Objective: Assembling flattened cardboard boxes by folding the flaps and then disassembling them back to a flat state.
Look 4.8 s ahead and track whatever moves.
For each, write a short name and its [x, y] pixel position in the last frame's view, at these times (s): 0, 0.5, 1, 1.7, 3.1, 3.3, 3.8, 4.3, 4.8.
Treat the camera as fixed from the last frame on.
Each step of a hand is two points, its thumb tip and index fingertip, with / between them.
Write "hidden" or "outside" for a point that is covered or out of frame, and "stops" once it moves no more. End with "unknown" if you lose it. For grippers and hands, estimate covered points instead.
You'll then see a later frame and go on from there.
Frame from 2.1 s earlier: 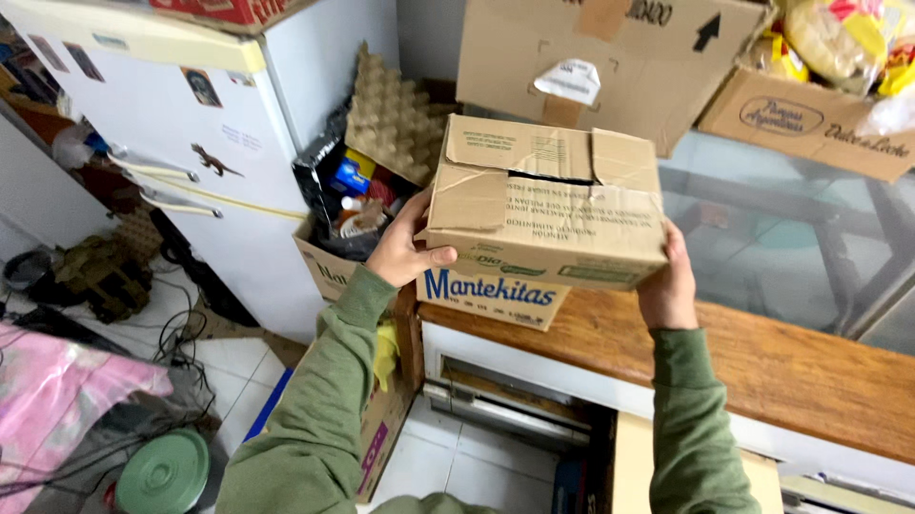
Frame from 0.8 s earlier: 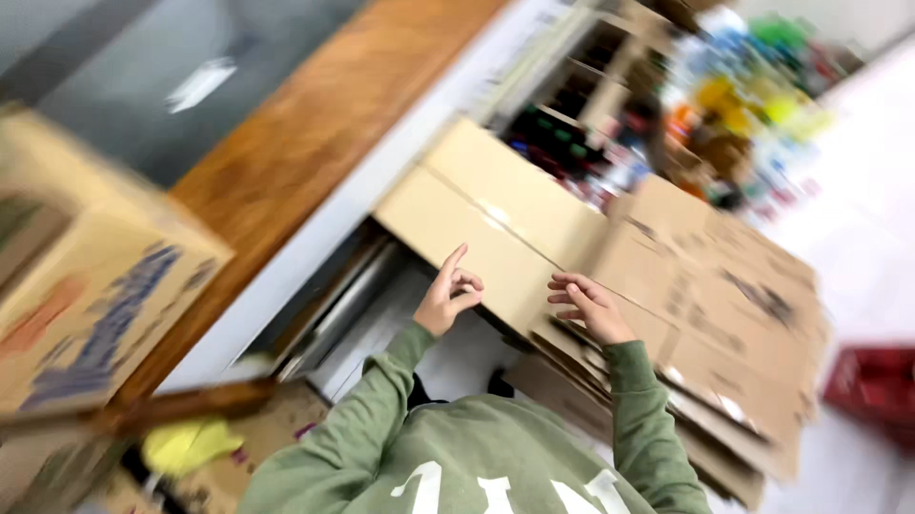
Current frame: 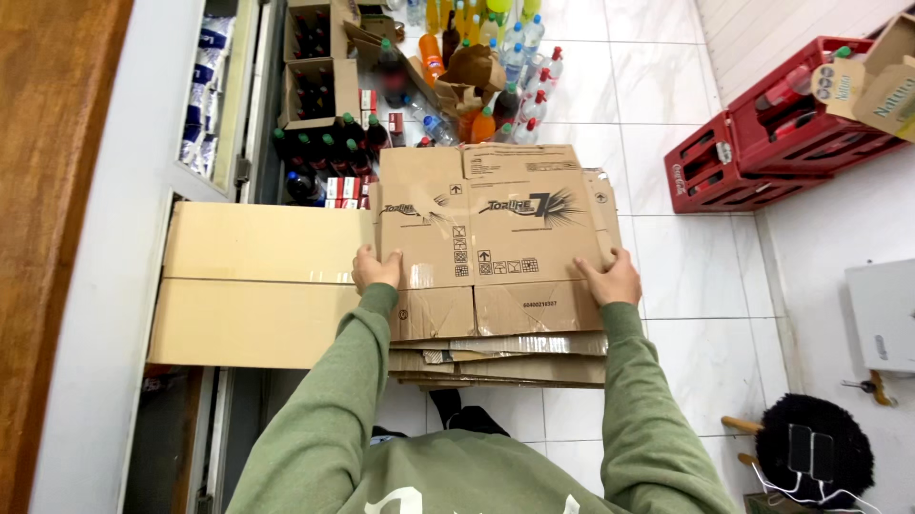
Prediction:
Topline 7 cardboard box: [489, 240] [438, 251] [142, 246] [170, 266] [118, 258] [127, 256] [154, 274] [114, 273] [148, 269]
left hand: [399, 250]/[369, 245] [310, 274]/[321, 280] outside/[43, 191] [60, 224]/[112, 211] [102, 221]/[124, 180] [146, 216]/[140, 180] [178, 239]/[170, 246] [143, 240]/[139, 245] [169, 244]/[159, 249]
right hand: [573, 260]/[612, 249] [540, 306]/[567, 302] [319, 322]/[324, 313] [316, 337]/[320, 332] [261, 263]/[289, 261] [225, 246]/[284, 219] [271, 232]/[310, 220] [286, 226]/[303, 210] [319, 214]/[333, 214]

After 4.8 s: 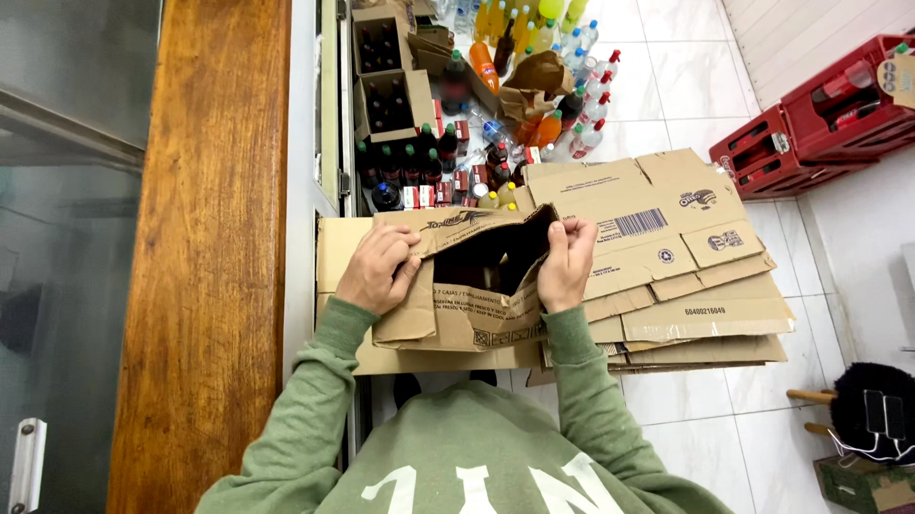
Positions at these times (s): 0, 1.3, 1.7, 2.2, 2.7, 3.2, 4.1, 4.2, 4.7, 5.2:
Topline 7 cardboard box: [469, 278] [458, 280] [440, 227] [445, 273] [453, 260] [451, 274] [469, 280] [471, 280] [465, 277] [464, 276]
left hand: [423, 256]/[407, 262] [366, 233]/[372, 238] [343, 258]/[337, 227] [336, 301]/[357, 290] [382, 221]/[397, 206] [372, 247]/[410, 223] [422, 243]/[423, 232] [426, 239]/[422, 237] [423, 272]/[445, 260] [474, 282]/[473, 269]
right hand: [558, 221]/[561, 221] [525, 226]/[527, 232] [493, 275]/[525, 217] [501, 336]/[516, 297] [516, 315]/[521, 301] [504, 296]/[516, 292] [512, 237]/[523, 228] [532, 234]/[540, 225] [532, 234]/[544, 230] [503, 258]/[522, 234]

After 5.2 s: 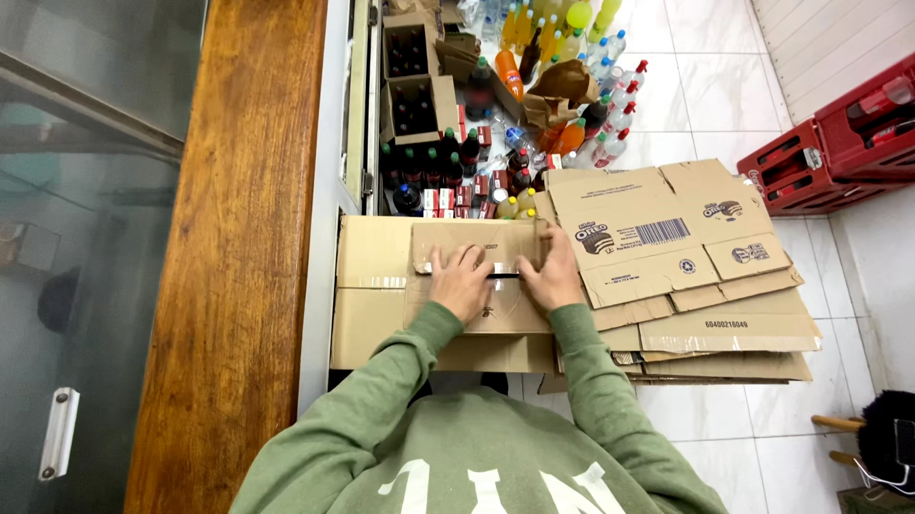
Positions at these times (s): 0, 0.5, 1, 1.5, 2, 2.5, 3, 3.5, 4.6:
Topline 7 cardboard box: [482, 277] [482, 295] [482, 293] [483, 317] [467, 286] [355, 195] [102, 338] [147, 375] [128, 442]
left hand: [491, 284]/[490, 270] [530, 308]/[492, 295] [514, 309]/[490, 291] [406, 294]/[383, 291] [389, 274]/[392, 281] [300, 381]/[242, 332] outside outside [367, 402]/[298, 396]
right hand: [521, 260]/[541, 238] [505, 276]/[525, 255] [502, 273]/[532, 220] [535, 276]/[548, 275] [519, 259]/[527, 258] [463, 206]/[454, 194] [190, 349]/[132, 296] [115, 349]/[107, 344] [405, 361]/[397, 347]

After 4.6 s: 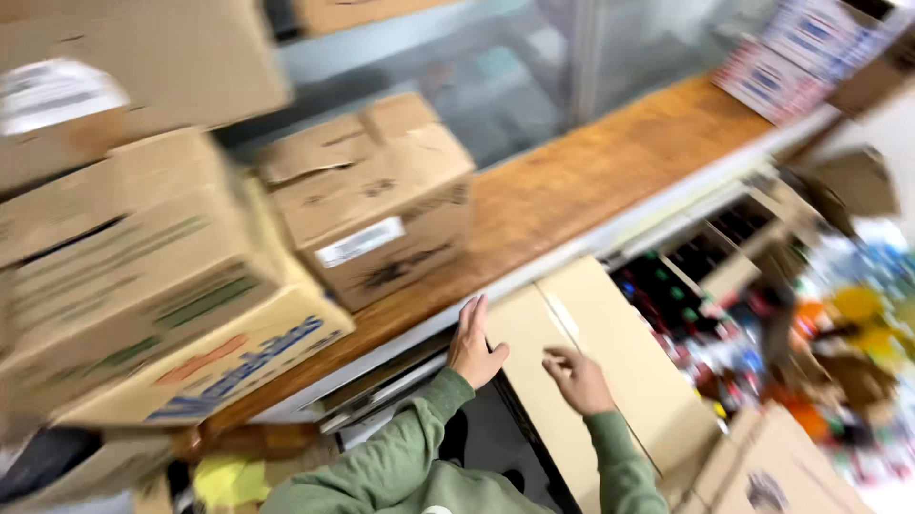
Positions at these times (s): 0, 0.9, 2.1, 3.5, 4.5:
Oreo cardboard box: [779, 474] outside outside outside [716, 406]
stack of flattened cardboard boxes: [715, 478] [715, 478] outside outside outside
left hand: [505, 347]/[483, 294] outside/[699, 473] outside/[697, 466] outside/[692, 509] [608, 299]/[619, 274]
right hand: [544, 361]/[546, 349] outside outside outside outside

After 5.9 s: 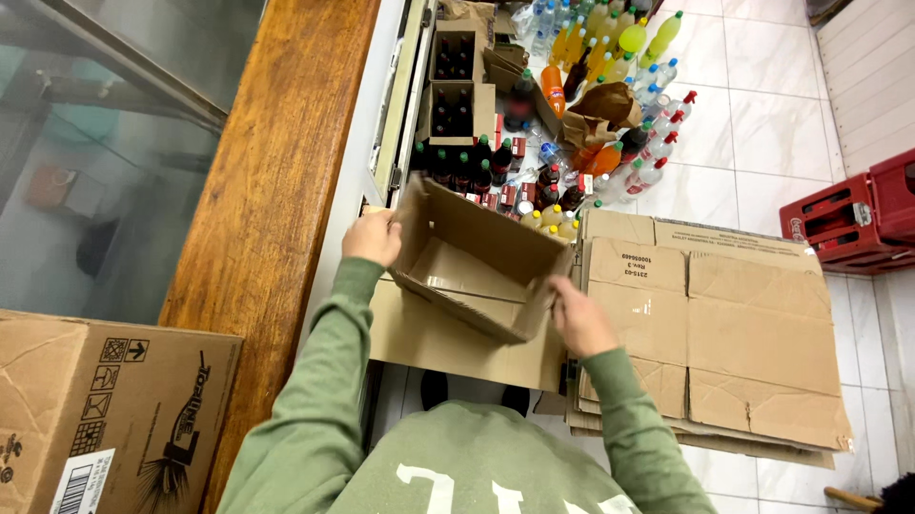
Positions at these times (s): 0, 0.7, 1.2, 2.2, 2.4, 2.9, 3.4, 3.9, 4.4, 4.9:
Oreo cardboard box: [475, 264] [499, 289] [502, 283] [512, 288] [509, 289] [504, 287] [500, 288] [505, 290] [493, 260] [482, 265]
left hand: [399, 226]/[398, 221] [420, 299]/[438, 262] [420, 246]/[451, 233] [465, 231]/[437, 245] [471, 249]/[462, 240] [464, 277]/[492, 273] [499, 292]/[517, 280] [441, 262]/[418, 236] [385, 254]/[403, 244] [393, 298]/[405, 262]
right hand: [555, 309]/[542, 285] [544, 352]/[562, 344] [550, 338]/[574, 336] [547, 276]/[575, 261] [573, 283]/[585, 266] [572, 287]/[592, 270] [564, 285]/[580, 266] [561, 285]/[569, 289] [592, 280]/[578, 268] [559, 316]/[561, 289]

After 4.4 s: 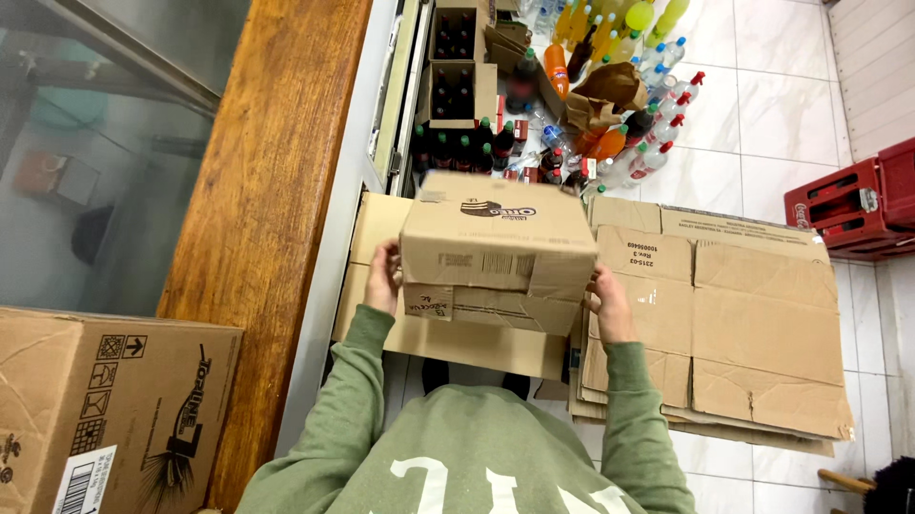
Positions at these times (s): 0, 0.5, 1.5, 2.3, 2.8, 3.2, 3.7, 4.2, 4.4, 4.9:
Oreo cardboard box: [496, 250] [484, 254] [492, 271] [491, 270] [498, 284] [499, 283] [500, 282] [494, 260] [467, 237] [304, 270]
left hand: [384, 244]/[403, 233] [393, 288]/[405, 252] [432, 245]/[449, 230] [432, 242]/[450, 227] [458, 244]/[441, 215] [457, 267]/[458, 259] [453, 274]/[436, 238] [413, 264]/[410, 239] [374, 270]/[366, 228] [303, 407]/[169, 398]
right hand: [598, 270]/[583, 257] [563, 306]/[565, 278] [533, 321]/[544, 314] [530, 281]/[543, 271] [540, 270]/[563, 261] [580, 269]/[580, 261] [533, 280]/[572, 271] [571, 267]/[568, 252] [562, 246]/[558, 213] [473, 278]/[391, 177]

